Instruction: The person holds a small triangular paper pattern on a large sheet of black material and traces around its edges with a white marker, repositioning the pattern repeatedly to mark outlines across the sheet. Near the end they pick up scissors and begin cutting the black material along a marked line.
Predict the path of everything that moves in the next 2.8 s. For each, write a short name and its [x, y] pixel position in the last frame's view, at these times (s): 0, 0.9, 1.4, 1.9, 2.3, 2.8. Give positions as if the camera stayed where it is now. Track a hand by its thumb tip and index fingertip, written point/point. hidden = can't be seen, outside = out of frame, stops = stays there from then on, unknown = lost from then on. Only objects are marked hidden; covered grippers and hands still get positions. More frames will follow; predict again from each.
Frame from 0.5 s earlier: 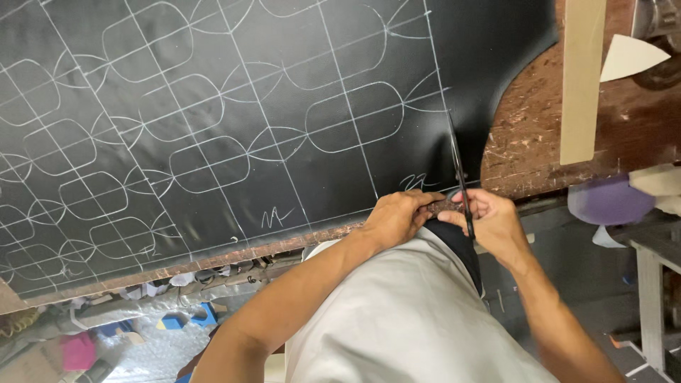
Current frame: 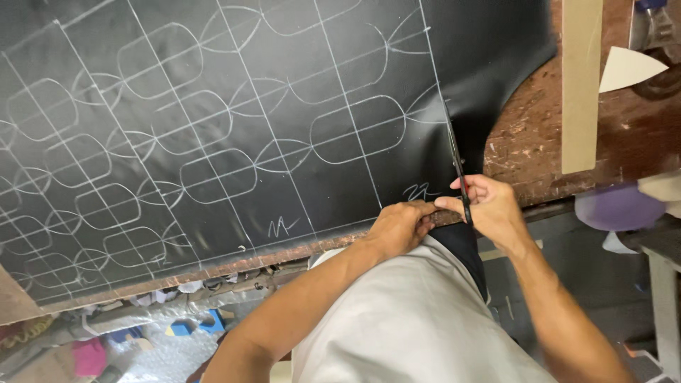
scissors with red and black handles: [458, 163] [449, 120] [450, 99] [452, 77] [452, 59] [455, 29]
left hand: [428, 226]/[442, 209] [431, 230]/[448, 214] [437, 240]/[451, 222] [441, 245]/[455, 229] [442, 245]/[463, 231] [450, 246]/[471, 234]
right hand: [441, 204]/[451, 191] [432, 164]/[445, 154] [431, 143]/[443, 132] [432, 120]/[445, 111] [431, 104]/[443, 95] [434, 74]/[445, 68]

